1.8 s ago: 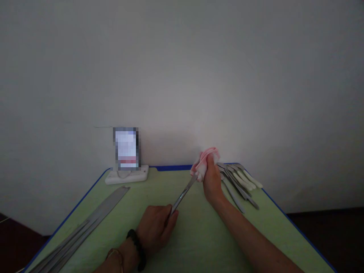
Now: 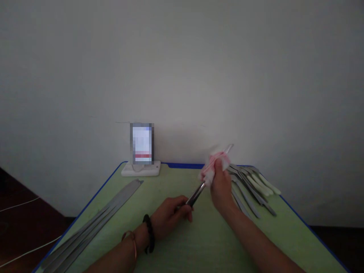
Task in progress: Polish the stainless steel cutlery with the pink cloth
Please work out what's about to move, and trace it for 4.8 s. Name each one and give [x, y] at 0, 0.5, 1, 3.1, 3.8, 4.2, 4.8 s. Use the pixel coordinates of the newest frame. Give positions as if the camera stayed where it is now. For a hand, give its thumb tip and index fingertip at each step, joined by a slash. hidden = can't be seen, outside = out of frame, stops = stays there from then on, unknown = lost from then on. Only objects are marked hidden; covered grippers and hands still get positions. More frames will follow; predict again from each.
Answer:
pink and white cloth: [214, 166] [193, 184] [200, 177] [225, 163] [201, 172] [193, 202] [211, 190]
stainless steel table knife: [207, 179] [199, 174] [200, 179] [209, 183] [203, 166] [194, 197] [178, 169]
left hand: [192, 208]/[192, 219] [189, 205]/[185, 213] [184, 197]/[184, 208] [191, 203]/[183, 218] [181, 188]/[178, 202] [177, 181]/[178, 183] [158, 152]/[157, 160]
right hand: [224, 156]/[212, 165] [195, 174]/[191, 187] [204, 169]/[199, 182] [231, 154]/[216, 165] [199, 163]/[198, 175] [184, 197]/[193, 207] [201, 185]/[213, 196]

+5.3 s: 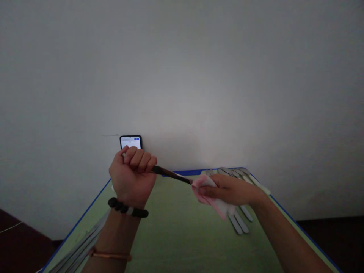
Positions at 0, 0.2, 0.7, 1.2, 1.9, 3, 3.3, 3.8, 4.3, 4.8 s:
pink and white cloth: [210, 195] [212, 204] [196, 213] [204, 204] [193, 197] [235, 155] [218, 165] [225, 160] [219, 164] [231, 161]
stainless steel table knife: [165, 172] [164, 176] [180, 188] [153, 174] [191, 186] [211, 175] [211, 172] [204, 174] [212, 172] [206, 169]
left hand: [131, 145]/[125, 163] [126, 140]/[121, 165] [147, 142]/[145, 174] [116, 139]/[109, 161] [161, 148]/[170, 145] [191, 194]/[188, 207] [197, 179]/[190, 193] [192, 183]/[180, 199] [202, 181]/[193, 188] [186, 177]/[184, 182]
right hand: [200, 190]/[207, 201] [197, 201]/[207, 214] [181, 207]/[193, 218] [190, 199]/[200, 211] [185, 188]/[184, 201] [250, 136]/[237, 144] [229, 150]/[214, 157] [233, 143]/[223, 151] [228, 147]/[216, 155] [239, 147]/[233, 150]

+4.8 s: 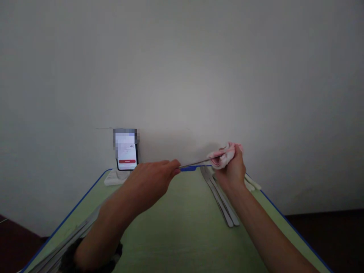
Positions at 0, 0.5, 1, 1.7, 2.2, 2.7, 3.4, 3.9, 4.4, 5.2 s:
pink and white cloth: [224, 155] [211, 159] [200, 164] [180, 185] [192, 179] [189, 182] [174, 196] [198, 173] [192, 178] [165, 190]
stainless steel table knife: [199, 163] [212, 158] [190, 183] [179, 185] [184, 194] [187, 191] [180, 183] [188, 205] [171, 211] [203, 204]
left hand: [179, 170]/[177, 175] [200, 173]/[198, 186] [178, 201]/[171, 220] [173, 202]/[168, 221] [176, 207]/[169, 227] [180, 221]/[184, 226] [174, 209]/[167, 227] [185, 222]/[177, 242] [168, 215]/[162, 243] [209, 211]/[206, 222]
right hand: [232, 142]/[226, 145] [216, 147]/[201, 159] [204, 153]/[193, 164] [181, 173]/[180, 192] [197, 167]/[186, 180] [193, 169]/[183, 185] [176, 181]/[175, 198] [201, 162]/[192, 173] [191, 167]/[186, 173] [222, 199]/[215, 182]

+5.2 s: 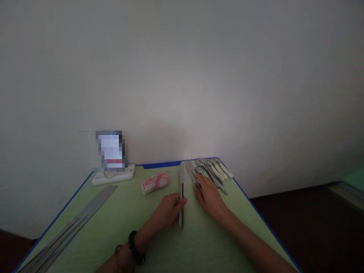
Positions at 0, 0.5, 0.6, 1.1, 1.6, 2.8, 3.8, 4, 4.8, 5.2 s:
stainless steel table knife: [182, 193] [186, 190] [187, 189] [191, 186] [194, 185] [192, 183] [187, 189] stops
stainless steel table knife: hidden hidden hidden hidden hidden hidden [77, 222] [82, 219] [85, 223] [87, 221]
left hand: [186, 197]/[184, 206] [187, 194]/[186, 185] [187, 195]/[188, 184] [197, 195]/[186, 172] [197, 193]/[190, 172] [194, 187]/[189, 171] [86, 215]/[88, 210] [89, 211]/[86, 211] [96, 213]/[98, 209] [95, 211]/[100, 207]
right hand: [199, 187]/[194, 174] [200, 191]/[194, 185] [201, 192]/[193, 185] [201, 193]/[193, 182] [201, 192]/[194, 183] [198, 189]/[194, 180] [151, 190]/[148, 176] stops

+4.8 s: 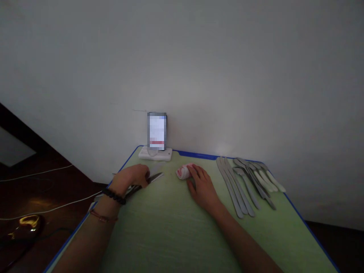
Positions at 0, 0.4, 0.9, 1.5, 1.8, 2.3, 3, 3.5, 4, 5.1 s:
pink and white cloth: [184, 172] [184, 172] [190, 174] [218, 159] [215, 159] [232, 160] [219, 142] [216, 147] [226, 144] [243, 140]
stainless steel table knife: [135, 190] [137, 189] [142, 193] [181, 196] [182, 196] [191, 190] [213, 139] [212, 140] [222, 133] [233, 151]
left hand: [143, 184]/[144, 182] [143, 183]/[146, 180] [164, 176]/[154, 183] [196, 189]/[190, 186] [169, 211]/[171, 206] [185, 196]/[183, 201] [211, 149]/[208, 162] [206, 150]/[205, 160] [218, 148]/[213, 163] [225, 162]/[218, 176]
right hand: [190, 180]/[188, 166] [190, 180]/[188, 166] [194, 181]/[192, 176] [220, 161]/[222, 162] [218, 163]/[223, 166] [233, 153]/[235, 151] [247, 128]/[231, 125] [239, 130]/[228, 123] [238, 128]/[235, 118] [261, 125]/[242, 129]

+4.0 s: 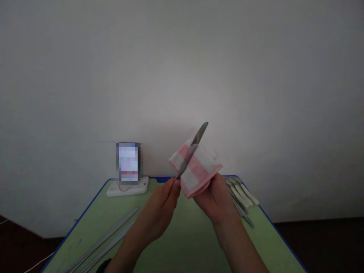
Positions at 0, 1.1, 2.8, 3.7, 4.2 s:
pink and white cloth: [196, 167] [210, 163] [207, 164] [187, 170] [179, 181]
stainless steel table knife: [185, 163] [198, 178] [190, 186] [185, 182] [187, 176]
left hand: [181, 180]/[180, 197] [191, 193]/[187, 209] [179, 203]/[166, 217] [172, 223]/[177, 220] [175, 207]/[168, 224]
right hand: [197, 158]/[192, 150] [214, 153]/[201, 157] [212, 152]/[200, 155] [190, 162]/[180, 166] [186, 173]/[170, 177]

